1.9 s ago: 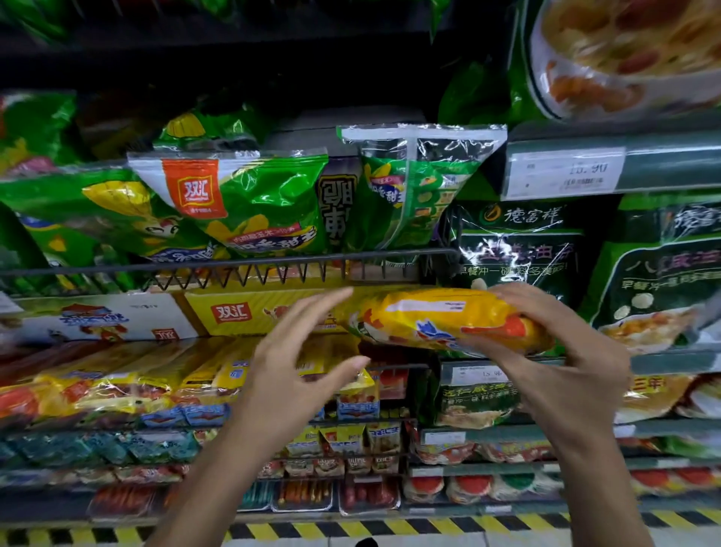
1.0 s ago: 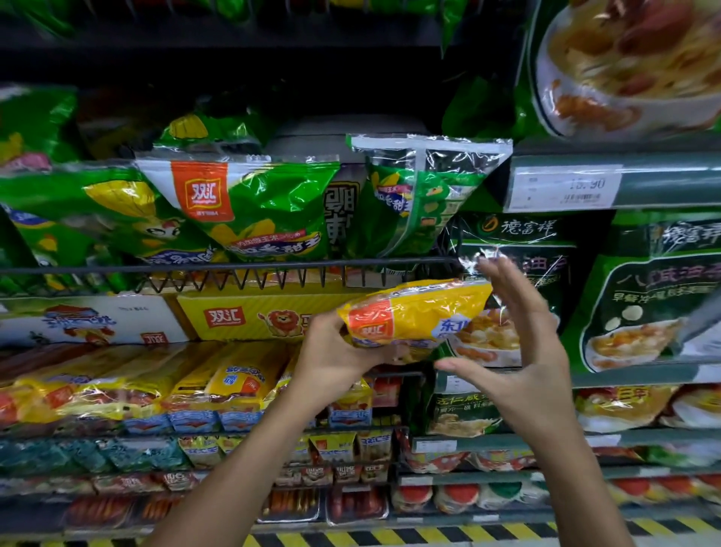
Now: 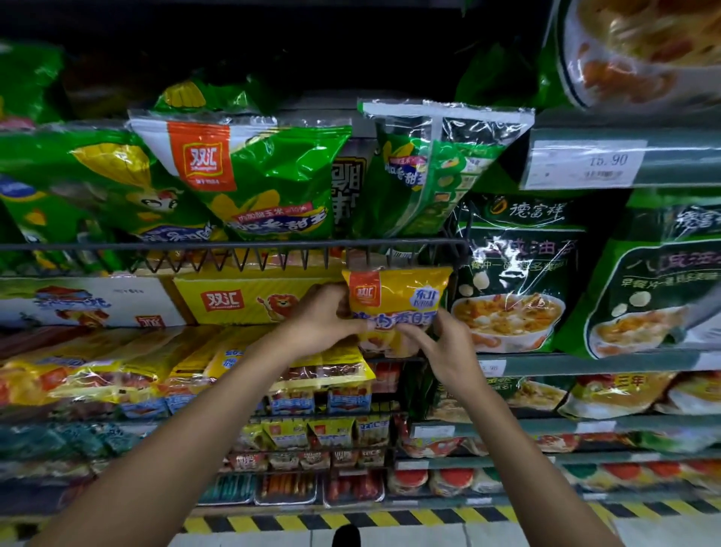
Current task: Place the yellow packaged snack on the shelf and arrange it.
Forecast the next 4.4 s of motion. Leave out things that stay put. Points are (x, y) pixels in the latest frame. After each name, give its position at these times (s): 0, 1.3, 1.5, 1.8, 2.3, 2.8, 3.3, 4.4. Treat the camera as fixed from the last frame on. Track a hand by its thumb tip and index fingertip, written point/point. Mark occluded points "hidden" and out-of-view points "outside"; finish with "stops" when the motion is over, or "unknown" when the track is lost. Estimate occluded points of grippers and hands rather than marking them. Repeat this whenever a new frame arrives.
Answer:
yellow chicken sausage pack: (394, 307) (388, 303) (388, 301) (388, 297) (387, 302) (388, 302) (386, 300) (391, 292)
left hand: (377, 326)/(374, 305) (373, 302)/(374, 310) (360, 308)/(363, 313) (364, 308)/(365, 309) (379, 310)/(374, 310) (371, 309)/(369, 313) (355, 303)/(350, 315) (269, 333)/(299, 338)
right hand: (399, 330)/(403, 316) (419, 319)/(424, 295) (388, 350)/(390, 313) (385, 349)/(389, 310) (403, 312)/(418, 296) (410, 319)/(424, 290) (386, 352)/(389, 303) (332, 378)/(333, 333)

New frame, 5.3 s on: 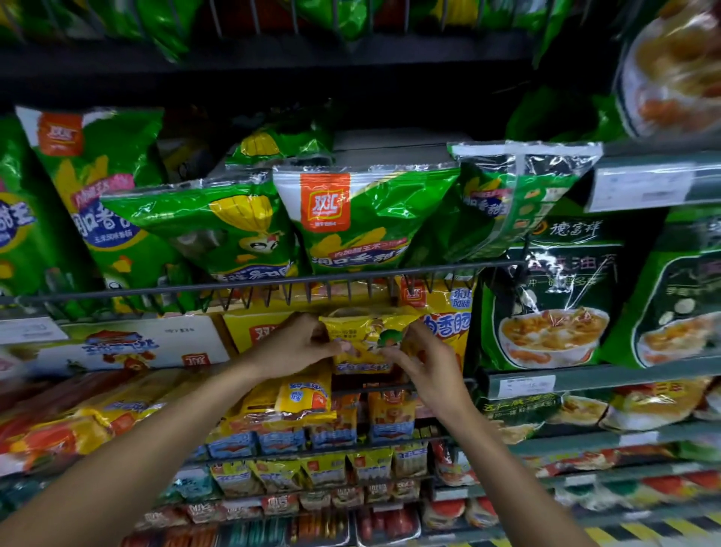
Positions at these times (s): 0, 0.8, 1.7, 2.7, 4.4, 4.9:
yellow chicken sausage pack: (370, 338) (480, 373) (467, 364) (388, 343) (366, 330) (368, 329)
left hand: (356, 341)/(356, 344) (406, 407)/(414, 390) (473, 383)/(424, 354) (371, 353)/(358, 325) (357, 336)/(342, 357) (349, 339)/(341, 352)
right hand: (383, 348)/(402, 347) (487, 383)/(492, 379) (558, 425)/(585, 406) (403, 356)/(428, 359) (383, 367)/(416, 324) unknown

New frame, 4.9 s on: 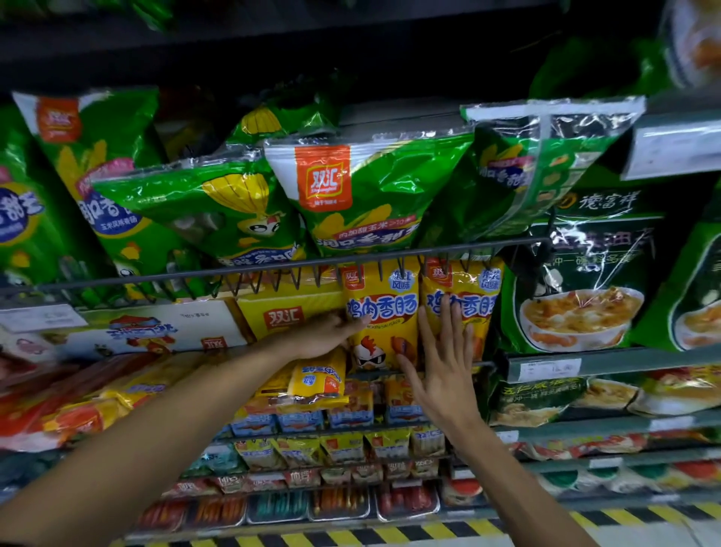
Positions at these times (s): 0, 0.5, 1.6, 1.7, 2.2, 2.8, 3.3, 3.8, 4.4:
yellow chicken sausage pack: (304, 380) (304, 380) (293, 320) (292, 318) (294, 322) (290, 320) (298, 317) (296, 320) (303, 319)
left hand: (362, 323)/(354, 335) (301, 359)/(300, 362) (266, 315)/(277, 310) (268, 311)/(272, 315) (269, 326)/(284, 312) (276, 328)/(282, 335) (284, 320)/(289, 331) (277, 323)/(283, 333) (276, 334)/(280, 352)

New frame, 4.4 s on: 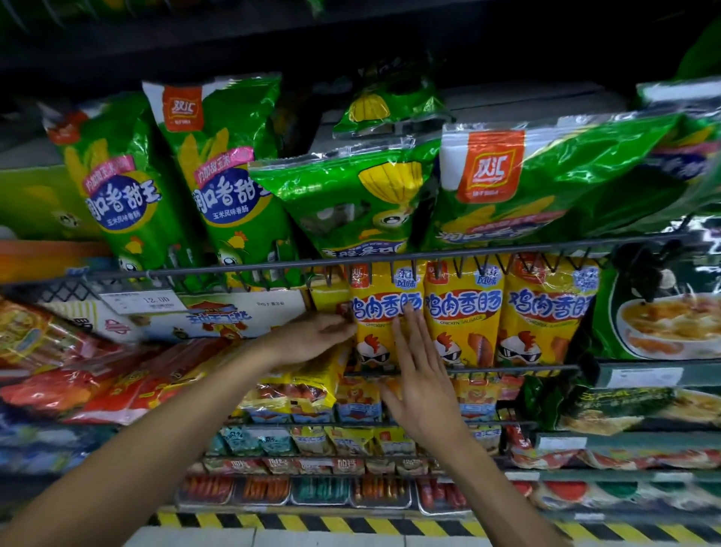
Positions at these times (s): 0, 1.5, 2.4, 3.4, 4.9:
yellow chicken sausage pack: (386, 312) (358, 312) stops
yellow chicken sausage pack: (295, 383) (307, 354) (310, 338) (354, 373) (311, 336)
left hand: (356, 326)/(356, 344) (246, 347)/(271, 334) (286, 354)/(299, 336) (352, 409)/(345, 373) (280, 349)/(251, 358)
right hand: (377, 378)/(402, 321) (329, 369)/(312, 331) (314, 357)/(328, 347) (386, 398)/(358, 402) (326, 356)/(346, 347)

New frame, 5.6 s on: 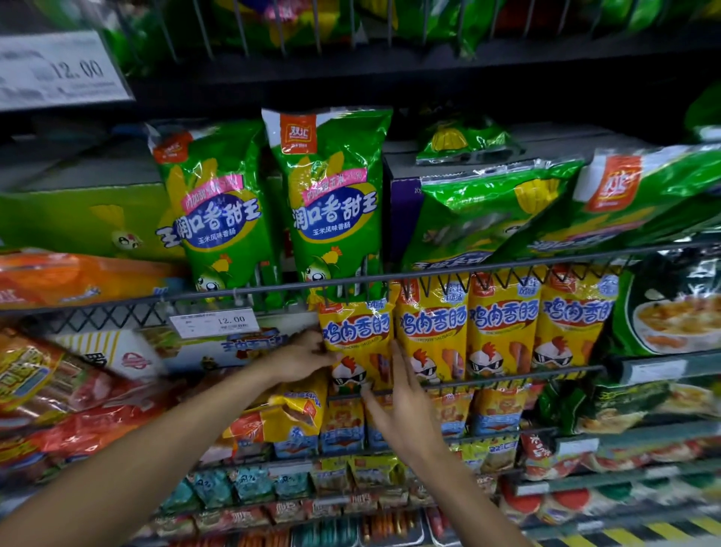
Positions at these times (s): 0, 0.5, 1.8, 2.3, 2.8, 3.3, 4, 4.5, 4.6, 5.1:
yellow chicken sausage pack: (282, 411) (282, 411) (282, 411) (282, 411) (280, 408) (282, 353) (332, 396) (329, 405) (326, 400) (302, 352)
left hand: (344, 355)/(347, 343) (348, 352)/(345, 352) (328, 362)/(331, 363) (236, 402)/(248, 392) (230, 401)/(254, 384) (247, 397)/(253, 337) (298, 425)/(305, 387) (307, 417)/(312, 378) (304, 413)/(308, 375) (263, 385)/(266, 340)
right hand: (363, 386)/(392, 339) (355, 382)/(393, 335) (368, 407)/(388, 358) (321, 438)/(320, 379) (325, 435)/(283, 378) (297, 364)/(327, 391) (347, 355)/(353, 355) (368, 349)/(354, 355) (364, 345)/(355, 357) (313, 387)/(338, 393)

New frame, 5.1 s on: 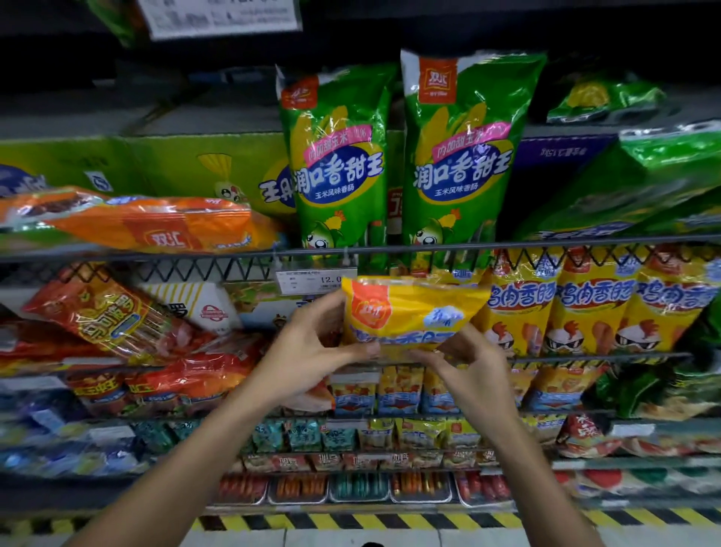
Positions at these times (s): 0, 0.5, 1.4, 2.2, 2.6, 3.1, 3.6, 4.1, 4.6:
yellow chicken sausage pack: (411, 316) (378, 319) (367, 313) stops
red sausage pack: (310, 395) (310, 395) (310, 395) (310, 395) (310, 395) (310, 395) (278, 375) (284, 369) (261, 323)
left hand: (375, 345)/(374, 302) (355, 341)/(357, 314) (354, 321)/(350, 312) (352, 321)/(348, 319) (302, 348)/(308, 338) (257, 363)/(260, 362) (235, 382)/(261, 357) (224, 365)/(249, 355) (256, 332)/(266, 310)
right hand: (415, 351)/(445, 358) (394, 344)/(404, 350) (359, 364)/(395, 319) (369, 369)/(387, 317) (377, 389)/(383, 334) (331, 411)/(322, 352) (308, 410)/(307, 350) (315, 380)/(303, 344) (285, 322)/(319, 341)

